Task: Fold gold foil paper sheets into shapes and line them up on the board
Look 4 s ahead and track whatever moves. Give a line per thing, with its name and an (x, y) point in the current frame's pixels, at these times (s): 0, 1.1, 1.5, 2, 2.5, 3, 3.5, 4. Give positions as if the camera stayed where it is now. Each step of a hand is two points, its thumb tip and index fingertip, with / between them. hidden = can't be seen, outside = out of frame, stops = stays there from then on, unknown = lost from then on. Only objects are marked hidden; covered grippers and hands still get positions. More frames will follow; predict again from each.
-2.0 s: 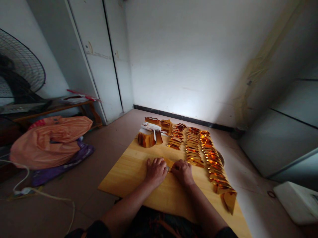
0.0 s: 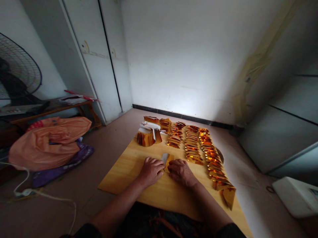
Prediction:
right hand: (169, 175)/(168, 171) (170, 173)/(168, 169) (170, 167)/(167, 167) (171, 171)/(168, 168) (169, 168)/(167, 167) (168, 166)/(167, 167) stops

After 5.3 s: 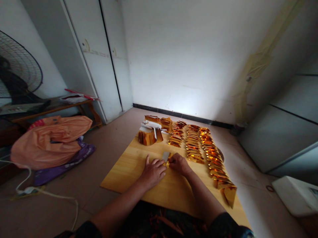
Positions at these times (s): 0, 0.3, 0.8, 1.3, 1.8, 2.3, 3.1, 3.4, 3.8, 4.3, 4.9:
left hand: (165, 171)/(167, 170) (165, 165)/(165, 168) (162, 162)/(160, 165) (162, 165)/(162, 168) (163, 168)/(163, 168) (163, 167)/(163, 170) (164, 170)/(164, 171) (163, 172)/(164, 173) (162, 172)/(167, 171) (163, 173)/(167, 170) (163, 173)/(170, 168)
right hand: (172, 163)/(170, 163) (171, 163)/(168, 164) (167, 170)/(166, 170) (167, 170)/(168, 172) (167, 170)/(169, 173) (168, 169)/(169, 170) (173, 167)/(171, 168) (172, 165)/(171, 166) (173, 163)/(171, 164) stops

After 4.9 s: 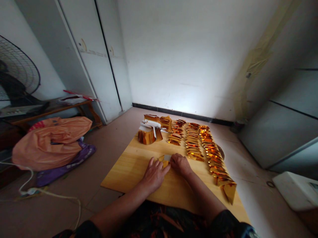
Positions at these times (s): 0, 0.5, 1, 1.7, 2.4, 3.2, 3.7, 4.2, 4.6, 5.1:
left hand: (163, 171)/(170, 166) (164, 172)/(169, 166) (164, 172)/(169, 167) (163, 167)/(163, 167) (159, 164)/(160, 163) (160, 165)/(161, 164) (160, 167)/(160, 164) (160, 167)/(161, 164) (161, 167)/(162, 164) (161, 167)/(163, 166)
right hand: (171, 161)/(172, 162) (172, 161)/(172, 162) (171, 162)/(172, 161) (172, 162)/(170, 164) (168, 171)/(166, 167) (169, 166)/(165, 166) (165, 165)/(163, 165) (164, 161)/(165, 162) stops

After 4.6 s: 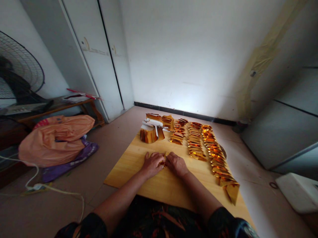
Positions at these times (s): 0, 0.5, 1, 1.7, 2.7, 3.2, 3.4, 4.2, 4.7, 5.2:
right hand: (166, 161)/(167, 161) (168, 161)/(168, 161) (172, 161)/(170, 159) (170, 167)/(169, 167) (168, 166)/(168, 167) (169, 164)/(171, 165) (170, 161)/(172, 163) (171, 157)/(170, 158) (173, 154)/(173, 156) (173, 155)/(173, 156)

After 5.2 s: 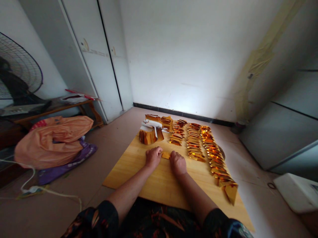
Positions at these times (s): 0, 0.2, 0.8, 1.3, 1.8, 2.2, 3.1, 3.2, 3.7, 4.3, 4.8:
left hand: (159, 154)/(162, 153) (159, 154)/(163, 153) (162, 156)/(164, 156) (162, 156)/(163, 159) (159, 165)/(162, 163) (160, 164)/(163, 162) (162, 158)/(161, 159) (162, 158)/(161, 158) (159, 157)/(162, 157) stops
right hand: (172, 156)/(172, 157) (173, 156)/(172, 157) (172, 156)/(172, 157) (171, 156)/(171, 157) (170, 157)/(170, 158) (165, 158)/(170, 156) (176, 159)/(173, 159) (176, 159)/(173, 159) (176, 159)/(174, 159) (176, 157)/(174, 158) (169, 156)/(166, 156)

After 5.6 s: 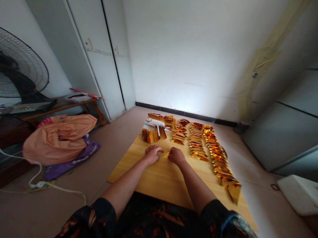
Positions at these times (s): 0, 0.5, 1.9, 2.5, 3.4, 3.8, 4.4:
left hand: (159, 156)/(163, 152) (169, 153)/(171, 152) (164, 156)/(169, 151) (165, 156)/(170, 154) (168, 159)/(170, 154) (166, 156)/(167, 148) (168, 154)/(167, 157)
right hand: (170, 156)/(170, 154) (172, 156)/(172, 155) (170, 153)/(171, 152) (177, 156)/(176, 153) (177, 156)/(175, 156) (175, 156)/(174, 158) (174, 154)/(174, 157)

